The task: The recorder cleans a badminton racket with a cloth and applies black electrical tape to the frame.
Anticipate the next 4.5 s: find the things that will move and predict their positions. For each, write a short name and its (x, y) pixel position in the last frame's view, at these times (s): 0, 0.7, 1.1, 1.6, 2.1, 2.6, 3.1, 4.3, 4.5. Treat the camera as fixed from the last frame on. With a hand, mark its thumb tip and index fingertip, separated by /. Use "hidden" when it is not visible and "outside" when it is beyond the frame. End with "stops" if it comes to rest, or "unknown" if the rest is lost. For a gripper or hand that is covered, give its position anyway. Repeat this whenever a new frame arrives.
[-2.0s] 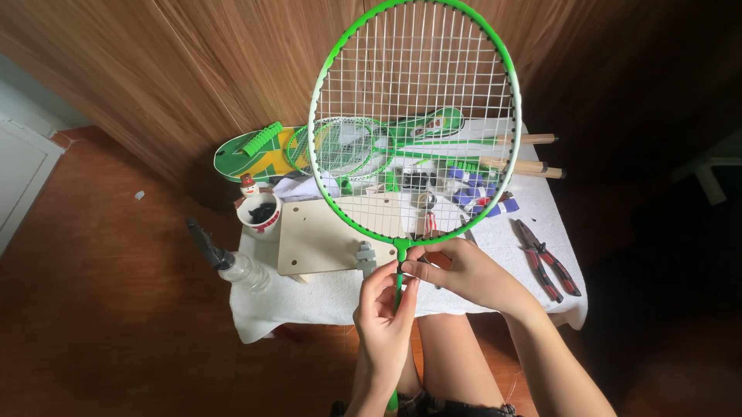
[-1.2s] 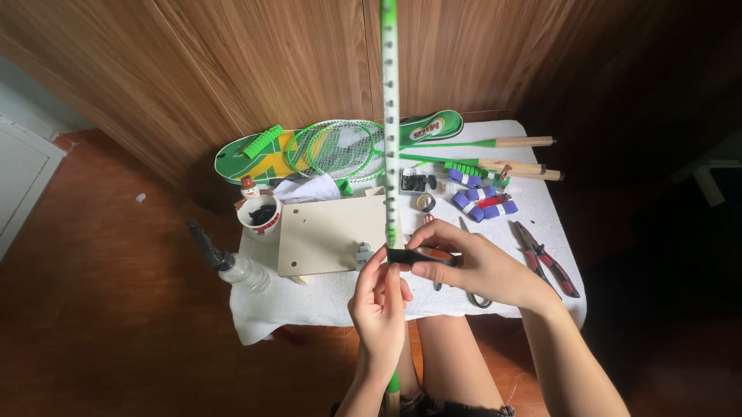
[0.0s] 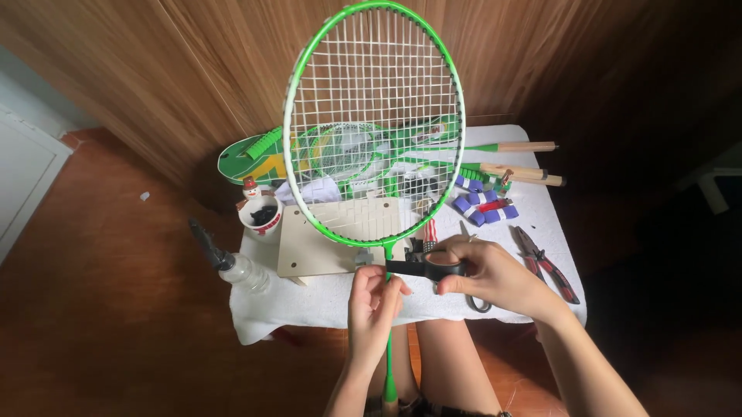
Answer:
green and white badminton racket: (387, 244) (382, 249) (381, 248) (380, 247) (374, 244) (382, 235) (382, 235) (364, 241) (364, 239)
black electrical tape roll: (445, 266) (447, 273) (437, 275) (436, 278) (430, 290) (461, 280) (462, 281) (429, 282) (431, 280)
left hand: (396, 283)/(389, 272) (388, 283)/(397, 278) (379, 279)/(395, 286) (392, 287)/(391, 284) (381, 281)/(388, 281) (388, 272)/(392, 272) (389, 272)/(384, 263) (366, 274)/(380, 285) (365, 273)/(381, 286)
right hand: (438, 292)/(439, 271) (444, 298)/(446, 275) (439, 301)/(437, 275) (440, 304)/(436, 277) (430, 313)/(430, 286) (452, 301)/(455, 268) (450, 306)/(451, 268) (430, 305)/(428, 279) (433, 303)/(433, 280)

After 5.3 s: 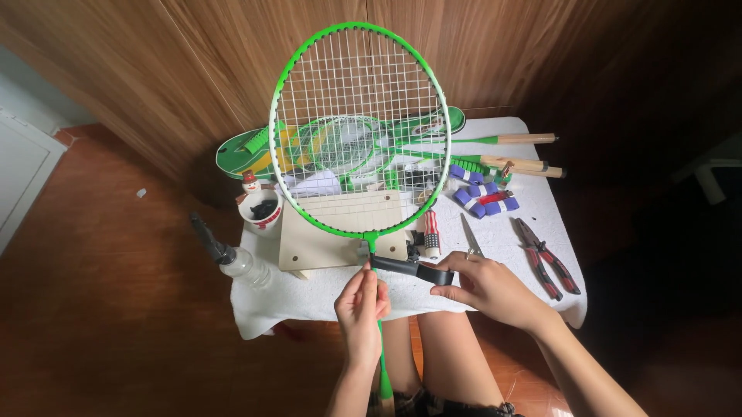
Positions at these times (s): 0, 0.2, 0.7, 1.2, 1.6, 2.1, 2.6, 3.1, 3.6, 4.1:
green and white badminton racket: (371, 237) (371, 238) (374, 206) (375, 205) (379, 208) (371, 218) (381, 230) (381, 232) (370, 206) (371, 202)
black electrical tape roll: (435, 275) (435, 274) (440, 242) (432, 244) (435, 247) (423, 253) (430, 260) (445, 263) (444, 249) (441, 245)
left hand: (371, 276)/(377, 261) (372, 276)/(381, 271) (378, 244)/(389, 247) (372, 240)/(388, 253) (390, 252)/(392, 259) (371, 253)/(384, 268) (376, 264)/(387, 282) (385, 274)/(392, 280) (373, 253)/(384, 259) (369, 243)/(385, 253)
right hand: (436, 296)/(436, 270) (437, 294)/(437, 272) (441, 266)/(440, 236) (435, 264)/(434, 235) (436, 269)/(438, 244) (426, 275)/(428, 250) (430, 278)/(434, 257) (442, 284)/(444, 270) (447, 273)/(447, 248) (445, 267)/(445, 239)

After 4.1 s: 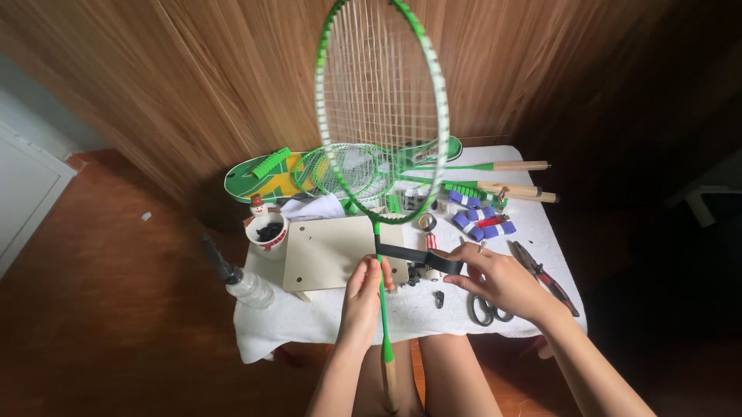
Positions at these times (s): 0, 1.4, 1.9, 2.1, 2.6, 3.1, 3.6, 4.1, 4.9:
black electrical tape roll: (444, 262) (430, 254) (428, 253) (428, 256) (428, 264) (428, 271) (434, 267) (430, 270) (437, 276)
left hand: (374, 260)/(389, 270) (370, 251)/(384, 262) (373, 251)/(384, 258) (369, 253)/(383, 265) (379, 266)/(387, 272) (373, 274)/(382, 288) (379, 276)/(379, 280) (366, 269)/(378, 285) (381, 275)/(383, 281)
right hand: (448, 284)/(447, 256) (437, 277)/(437, 249) (433, 276)/(431, 249) (435, 279)/(429, 251) (432, 288)/(423, 262) (431, 292)/(429, 264) (433, 288)/(439, 264) (430, 289)/(436, 266) (436, 296)/(440, 272)

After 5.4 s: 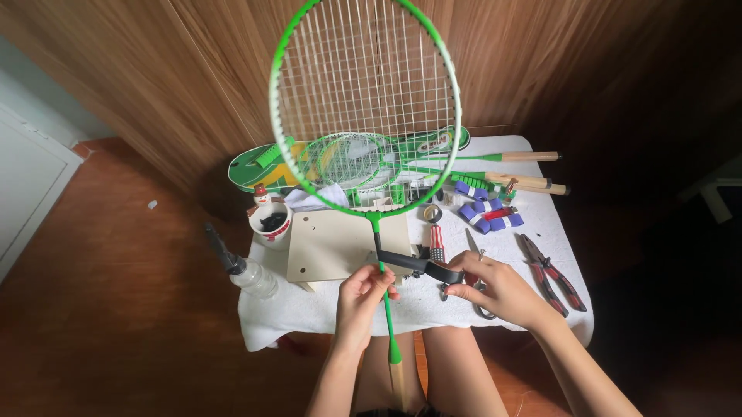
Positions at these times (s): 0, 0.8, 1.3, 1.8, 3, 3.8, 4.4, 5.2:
green and white badminton racket: (374, 218) (375, 224) (377, 222) (381, 223) (378, 187) stops
black electrical tape roll: (444, 272) (438, 276) (437, 274) (436, 274) (424, 243) (419, 242) (432, 244) (438, 245)
left hand: (391, 275)/(393, 275) (380, 276)/(390, 285) (377, 272)/(392, 283) (390, 277)/(395, 280) (374, 236)/(386, 253) (378, 243)/(390, 251) stops
right hand: (448, 295)/(454, 277) (440, 297)/(444, 277) (440, 297)/(445, 278) (440, 296)/(445, 276) (427, 266)/(430, 242) (422, 263)/(423, 239) (426, 260)/(430, 233) (433, 263)/(439, 240)

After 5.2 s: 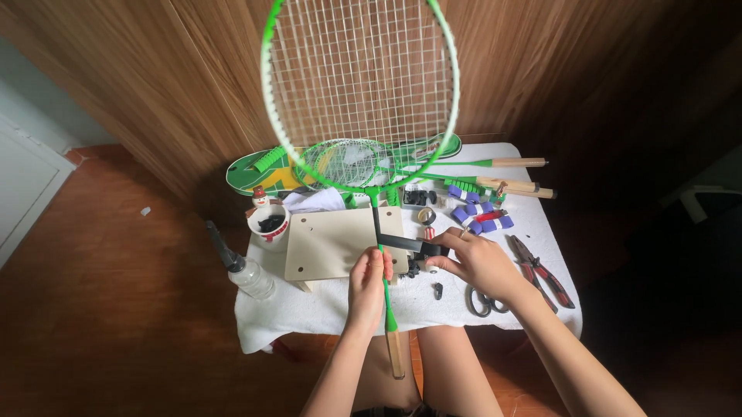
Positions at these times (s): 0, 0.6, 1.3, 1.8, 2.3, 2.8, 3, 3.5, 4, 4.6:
green and white badminton racket: (373, 192) (376, 200) (380, 203) (368, 199) (381, 201) (381, 206) (376, 212) (371, 216) (374, 210) (366, 207)
black electrical tape roll: (434, 249) (429, 254) (429, 262) (419, 262) (439, 264) (434, 264) (432, 266) (435, 274) (438, 274) (431, 270)
left hand: (377, 250)/(390, 257) (383, 258)/(390, 262) (385, 267)/(395, 276) (377, 263)/(388, 273) (385, 267)/(395, 275) (380, 269)/(393, 283) (370, 266)/(386, 288) (372, 267)/(382, 296) (387, 283)/(389, 287) (371, 275)/(387, 278)
right hand: (429, 266)/(435, 244) (425, 271)/(433, 249) (427, 279)/(430, 261) (424, 283)/(426, 265) (436, 283)/(444, 263) (431, 283)/(437, 263) (429, 286)/(428, 259) (432, 293)/(437, 273) (435, 293)/(440, 277) (431, 290)/(436, 271)

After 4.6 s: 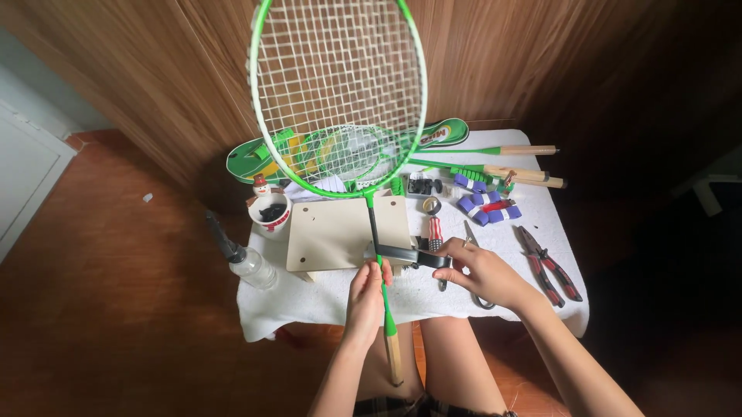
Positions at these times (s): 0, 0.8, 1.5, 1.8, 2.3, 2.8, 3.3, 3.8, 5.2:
green and white badminton racket: (369, 195) (367, 195) (370, 192) (373, 198) (378, 196) (377, 195) (370, 202) (374, 199) (375, 157)
black electrical tape roll: (435, 259) (425, 264) (426, 269) (438, 271) (443, 274) (438, 270) (433, 276) (430, 278) (429, 244)
left hand: (373, 264)/(390, 266) (373, 260)/(384, 269) (380, 265)/(387, 279) (379, 270)/(387, 285) (387, 275)/(390, 287) (376, 268)/(389, 286) (377, 277)/(385, 286) (372, 274)/(387, 290) (381, 243)/(396, 249)
right hand: (435, 279)/(440, 260) (429, 284)/(429, 262) (429, 288)/(427, 267) (436, 289)/(443, 269) (441, 291)/(446, 271) (435, 288)/(438, 269) (430, 291)/(435, 274) (426, 292)/(431, 274) (425, 258)/(431, 245)

